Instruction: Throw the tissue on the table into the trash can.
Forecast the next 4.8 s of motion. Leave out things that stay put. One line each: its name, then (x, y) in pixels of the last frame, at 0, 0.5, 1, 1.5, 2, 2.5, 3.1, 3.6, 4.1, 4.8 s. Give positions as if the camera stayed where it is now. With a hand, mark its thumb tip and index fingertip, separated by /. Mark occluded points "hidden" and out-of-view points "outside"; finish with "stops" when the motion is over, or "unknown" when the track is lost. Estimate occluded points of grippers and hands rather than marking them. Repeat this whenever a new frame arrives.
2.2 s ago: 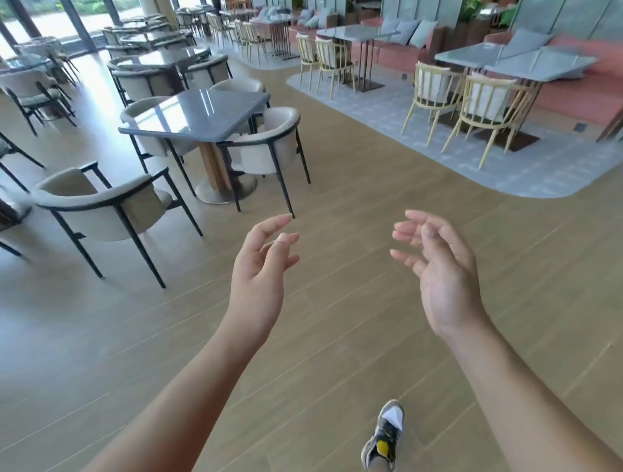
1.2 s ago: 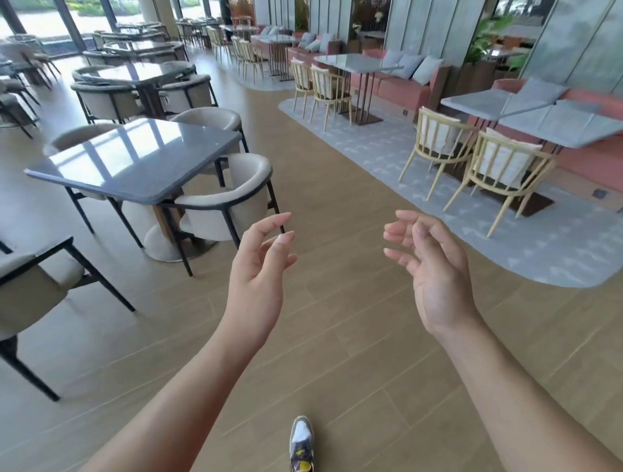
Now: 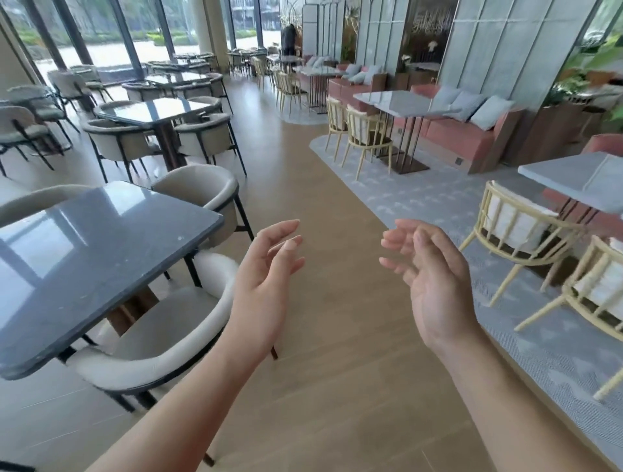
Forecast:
left hand: (287, 243)/(299, 226) (294, 150)/(299, 145) (303, 124)/(306, 122) (323, 102)/(325, 102) (312, 94)/(315, 93) (300, 84)/(302, 85) (304, 75)/(305, 75) (300, 70)/(301, 70) (295, 65)/(296, 65) (303, 59)/(304, 58)
right hand: (417, 230)/(395, 226) (356, 144)/(349, 147) (345, 122)/(341, 124) (355, 96)/(350, 99) (341, 89)/(337, 93) (325, 81)/(322, 84) (321, 71)/(318, 74) (316, 68)/(314, 71) (309, 62)/(308, 64) (314, 56)/(313, 58)

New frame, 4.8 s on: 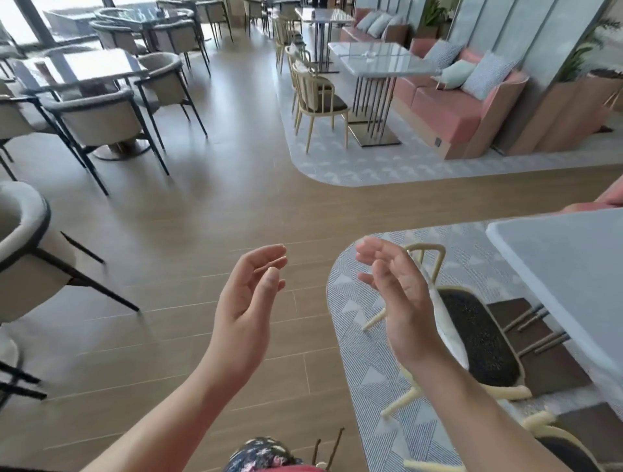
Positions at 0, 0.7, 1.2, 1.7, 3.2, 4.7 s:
left hand: (269, 270)/(282, 252) (288, 110)/(294, 107) (320, 68)/(325, 66) (342, 41)/(346, 40) (374, 21)/(377, 21) (376, 32)/(376, 26)
right hand: (377, 261)/(362, 242) (338, 102)/(335, 106) (360, 66)/(355, 72) (374, 33)/(371, 43) (394, 24)/(393, 26) (389, 23)/(387, 25)

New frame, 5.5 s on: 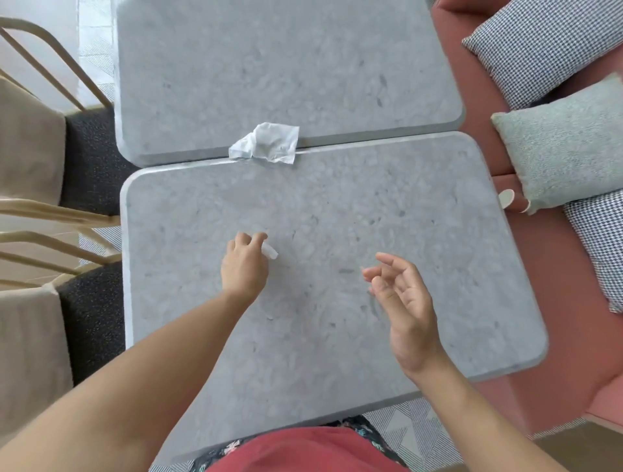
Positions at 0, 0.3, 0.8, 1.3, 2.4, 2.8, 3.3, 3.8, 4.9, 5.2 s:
white tissue: (268, 251) (241, 233) (199, 222) (167, 234) outside outside hidden hidden hidden hidden
white tissue: (267, 144) (267, 144) (267, 144) (268, 141) (94, 316) outside hidden hidden hidden hidden
left hand: (258, 256)/(263, 237) (245, 232)/(247, 212) (202, 206)/(200, 194) (165, 219)/(163, 203) outside outside unknown
right hand: (376, 280)/(373, 258) (363, 260)/(359, 238) (268, 163)/(272, 148) (245, 156)/(253, 141) (52, 289)/(56, 279) outside unknown

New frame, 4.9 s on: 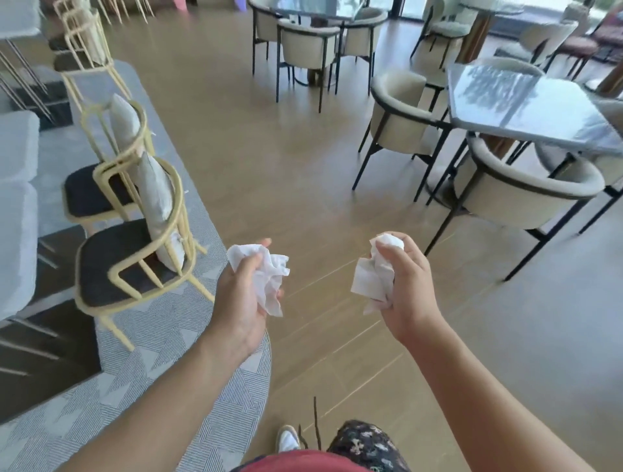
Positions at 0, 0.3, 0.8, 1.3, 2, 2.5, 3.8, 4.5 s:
white tissue: (264, 272) (265, 191) (279, 98) (249, 62) (227, 21) outside outside outside
white tissue: (375, 274) (345, 187) (333, 90) (292, 53) (259, 15) outside outside outside
left hand: (265, 253)/(274, 241) (265, 176)/(271, 168) (278, 87)/(280, 83) (248, 52)/(249, 51) (226, 14)/(226, 15) outside outside outside
right hand: (374, 246)/(371, 243) (343, 165)/(342, 166) (328, 74)/(329, 77) (288, 43)/(288, 44) (256, 6)/(256, 9) outside outside outside

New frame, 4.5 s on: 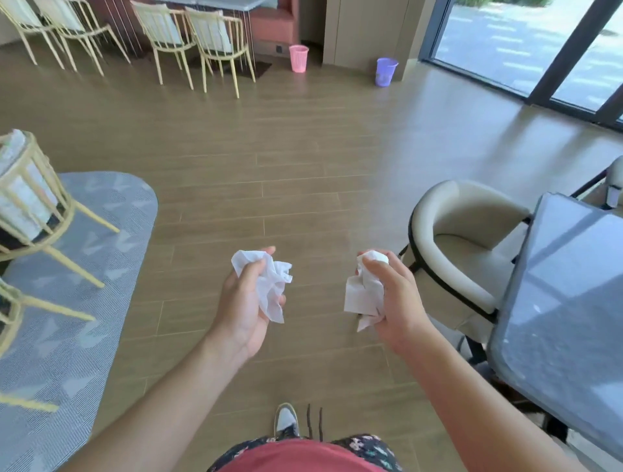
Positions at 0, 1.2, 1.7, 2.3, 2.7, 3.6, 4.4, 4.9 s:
white tissue: (268, 279) (333, 57) (337, 24) (367, 8) (377, 1) outside outside outside
white tissue: (366, 291) (374, 63) (367, 30) (391, 12) (400, 4) outside outside outside
left hand: (273, 264)/(275, 251) (335, 51)/(336, 49) (340, 21)/(339, 19) (369, 5)/(370, 4) outside outside outside outside
right hand: (360, 260)/(357, 262) (372, 54)/(370, 53) (366, 20)/(366, 23) (391, 6)/(390, 6) outside outside outside outside

